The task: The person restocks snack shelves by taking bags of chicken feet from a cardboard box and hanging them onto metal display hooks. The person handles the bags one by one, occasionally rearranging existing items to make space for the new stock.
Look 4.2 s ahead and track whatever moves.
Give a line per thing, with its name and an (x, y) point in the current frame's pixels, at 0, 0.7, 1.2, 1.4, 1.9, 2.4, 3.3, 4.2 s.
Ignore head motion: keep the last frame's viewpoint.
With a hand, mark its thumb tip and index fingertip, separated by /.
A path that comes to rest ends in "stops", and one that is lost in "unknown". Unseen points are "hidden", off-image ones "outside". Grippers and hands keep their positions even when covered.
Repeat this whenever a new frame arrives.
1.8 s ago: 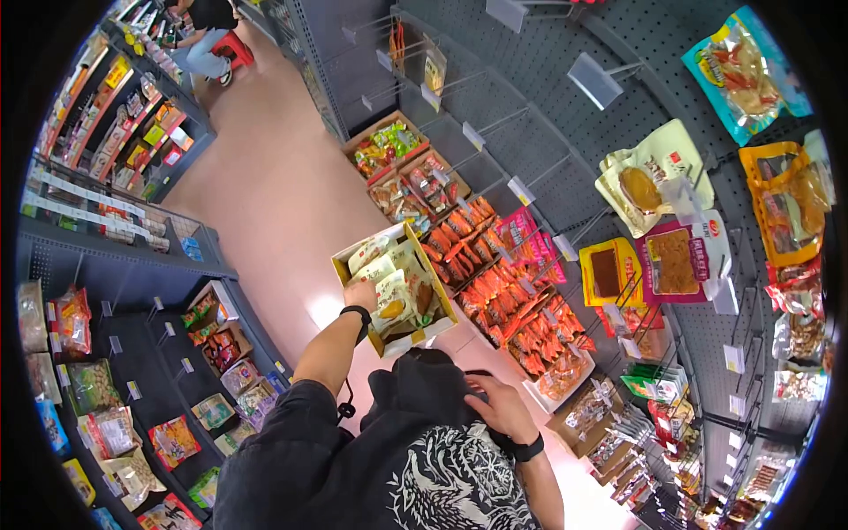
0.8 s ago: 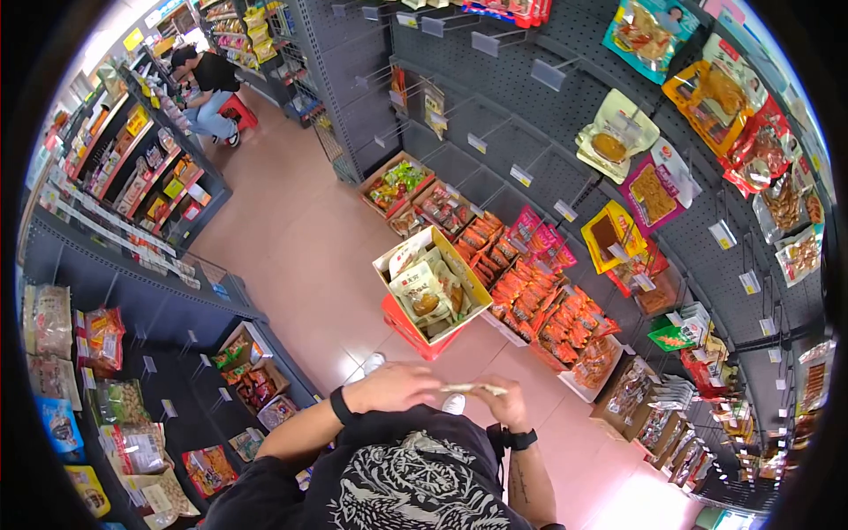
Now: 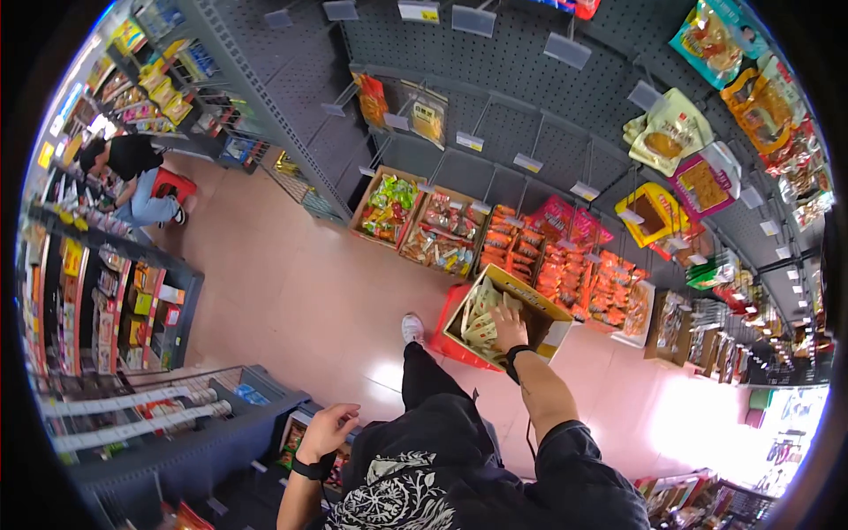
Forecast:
cream chicken snack pouch with dark lettering: (488, 322) (509, 309) (474, 201) (520, 180) (599, 160) (606, 158) (619, 146) (623, 145)
left hand: (356, 421)/(356, 408) (411, 277)/(426, 248) (451, 191)/(472, 195) (512, 155)/(524, 162) (597, 135)/(600, 136) (599, 131)/(606, 133) (621, 103)/(622, 114) (620, 101)/(618, 108)
right hand: (503, 328)/(492, 309) (546, 317)/(539, 311) (517, 171)/(557, 166) (523, 180)/(584, 187) (609, 158)/(649, 164) (614, 158)/(652, 154) (626, 149)/(661, 145) (637, 146)/(661, 138)

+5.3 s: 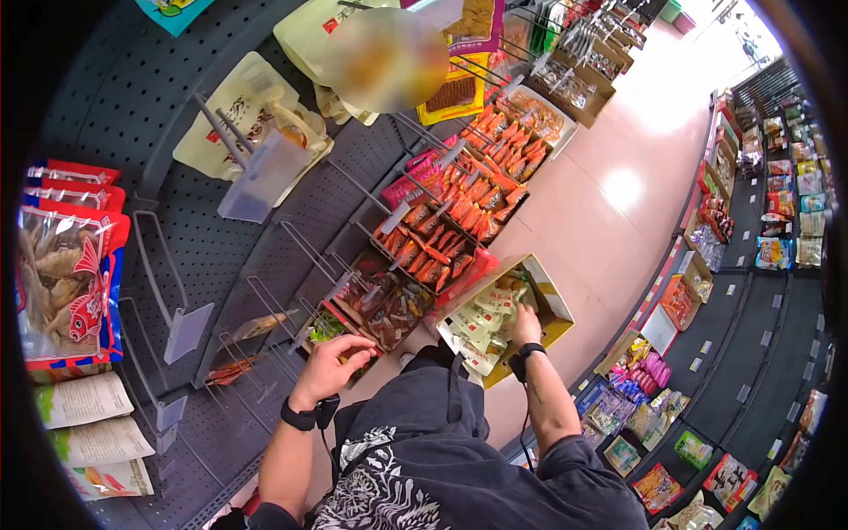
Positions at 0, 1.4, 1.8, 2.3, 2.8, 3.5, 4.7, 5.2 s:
cream chicken snack pouch with red lettering: hidden (388, 315) (379, 289) (353, 239) (414, 258) (344, 291) (211, 238) (204, 222)
left hand: (368, 355)/(373, 347) (336, 370)/(356, 354) (352, 365)/(341, 334) (318, 327)/(321, 304) (366, 368)/(367, 341) (341, 381)/(339, 359) (165, 256)/(166, 242) (266, 327)/(263, 313)
right hand: (510, 325)/(516, 301) (418, 378)/(412, 335) (389, 342)/(405, 299) (371, 257)/(373, 257) (432, 258)/(432, 257) (360, 287)/(366, 276) (365, 288)/(363, 272) (496, 328)/(504, 324)

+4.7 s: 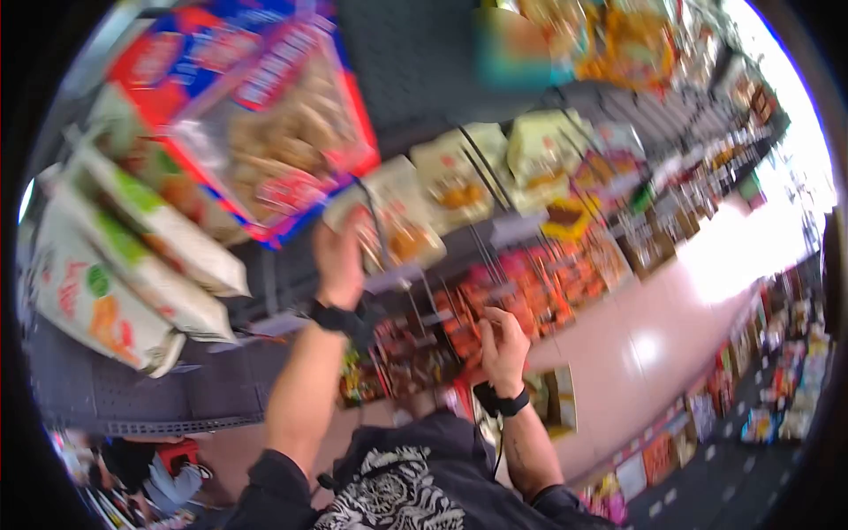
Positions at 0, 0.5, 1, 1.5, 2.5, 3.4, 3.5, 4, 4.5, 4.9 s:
cream chicken snack pouch with red lettering: (391, 223) (383, 207) (383, 207) (383, 207) (383, 207) (383, 207) (383, 207) (383, 207) hidden hidden
small stack of cream chicken snack pouches: hidden hidden (507, 403) (541, 414) (418, 338) (413, 292) (414, 288) (414, 297) (399, 231) (384, 221)
left hand: (358, 208)/(360, 199) (395, 312)/(398, 301) (432, 392)/(434, 385) (447, 414)/(454, 395) (384, 317)/(389, 305) (363, 261)/(373, 257) (363, 255)/(371, 252) (365, 269)/(369, 267) (365, 205)/(356, 196) (395, 344)/(399, 337)
right hand: (486, 322)/(489, 312) (508, 415)/(514, 415) (494, 408)/(499, 413) (551, 435)/(557, 436) (423, 358)/(448, 334) (420, 297)/(439, 275) (419, 293)/(438, 270) (425, 290)/(433, 269) (434, 263)/(448, 240) (516, 419)/(526, 408)

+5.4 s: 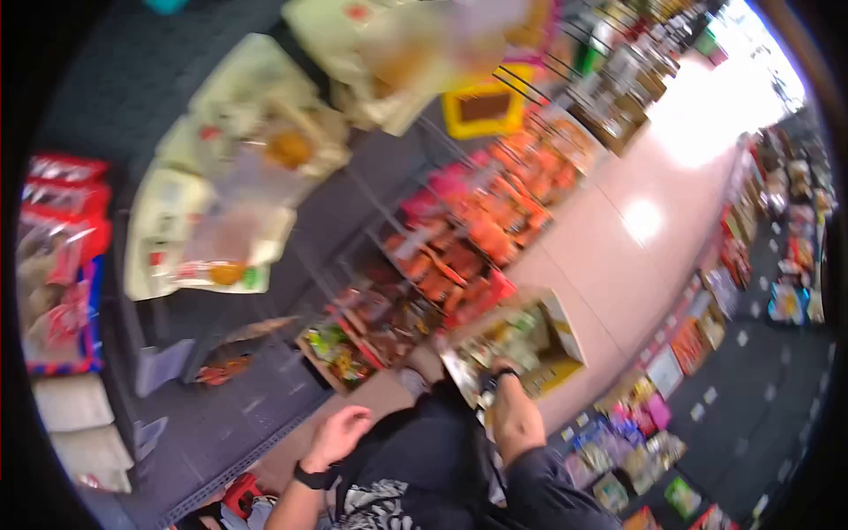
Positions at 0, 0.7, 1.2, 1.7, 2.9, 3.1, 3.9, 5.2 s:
cream chicken snack pouch with green seal: hidden (378, 439) (281, 370) (253, 346) (202, 249) stops
cream chicken snack pouch with red lettering: hidden hidden hidden hidden (474, 370) (478, 375) (399, 365) (280, 343)
left hand: (368, 422)/(368, 413) (387, 456)/(381, 417) (215, 376)/(222, 351) (186, 354)/(190, 332) (359, 414)/(361, 402) (354, 413)/(356, 399) (401, 450)/(376, 371) (183, 371)/(198, 348)
right hand: (485, 365)/(489, 365) (354, 468)/(341, 466) (288, 361)/(285, 360) (229, 315)/(242, 314) (460, 387)/(471, 374) (478, 408)/(471, 373) (382, 415)/(375, 391) (324, 374)/(321, 327)

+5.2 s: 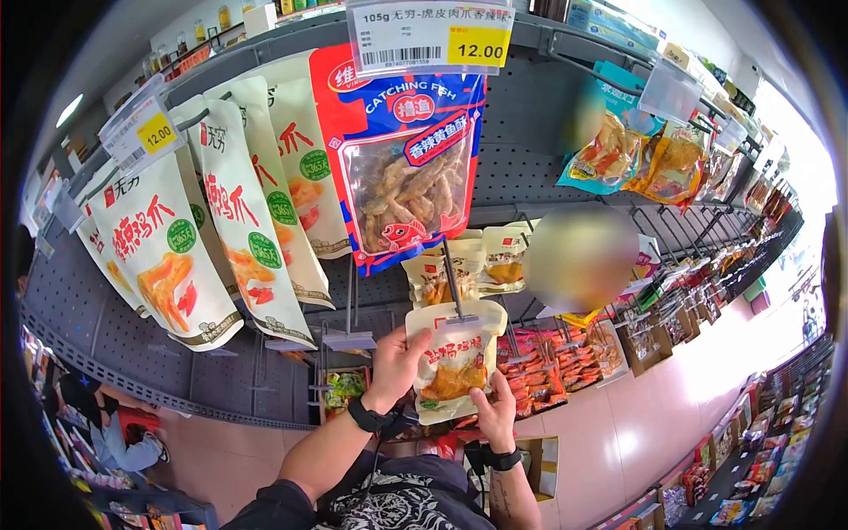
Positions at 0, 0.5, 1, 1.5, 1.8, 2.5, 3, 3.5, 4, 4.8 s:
cream chicken snack pouch with red lettering: (453, 360) (437, 295) stops
cream chicken snack pouch with green seal: hidden hidden hidden hidden hidden (522, 459) (459, 413) (404, 414) (467, 390) (448, 362)
small stack of cream pouches with red lettering: hidden hidden hidden hidden hidden (516, 466) (453, 416) (410, 395) (390, 377) (386, 386)
left hand: (429, 332)/(436, 328) (423, 291)/(423, 287) (424, 417)/(425, 413) (419, 453)/(422, 448) (417, 456)/(420, 450) (437, 464)/(441, 452) (443, 411)/(444, 397) (402, 394)/(414, 382) (374, 380)/(383, 372) (373, 392)/(378, 382)
right hand: (471, 390)/(484, 366) (505, 433)/(511, 420) (489, 471)/(491, 478) (485, 467)/(490, 491) (476, 466)/(481, 475) (521, 473)/(516, 469) (519, 432)/(489, 451) (439, 442)/(447, 419) (495, 421)/(502, 402) (479, 389)/(483, 369)

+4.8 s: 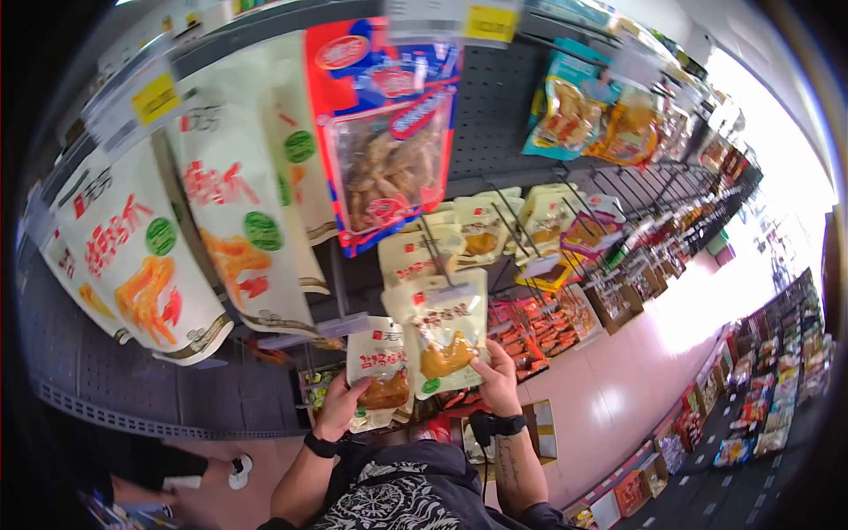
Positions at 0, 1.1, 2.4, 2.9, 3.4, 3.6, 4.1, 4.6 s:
cream chicken snack pouch with green seal: (443, 334) (444, 330) (439, 289) (431, 273) (431, 273) (431, 273) (431, 273) hidden
small stack of cream pouches with red lettering: (379, 371) (386, 375) (368, 386) (424, 377) (442, 332) (444, 324) (435, 319) (424, 282)
left hand: (368, 380)/(370, 368) (374, 386)/(378, 374) (351, 394)/(356, 382) (415, 377)/(421, 364) (433, 317)/(436, 309) (430, 312)/(435, 303) (413, 283)/(415, 278) (416, 295)/(406, 290)
right hand: (472, 359)/(472, 339) (473, 355)/(474, 335) (462, 319)/(465, 310) (444, 372)/(451, 355) (466, 322)/(470, 312) (465, 319)/(469, 309) (458, 301)/(464, 288) (498, 446)/(496, 447)

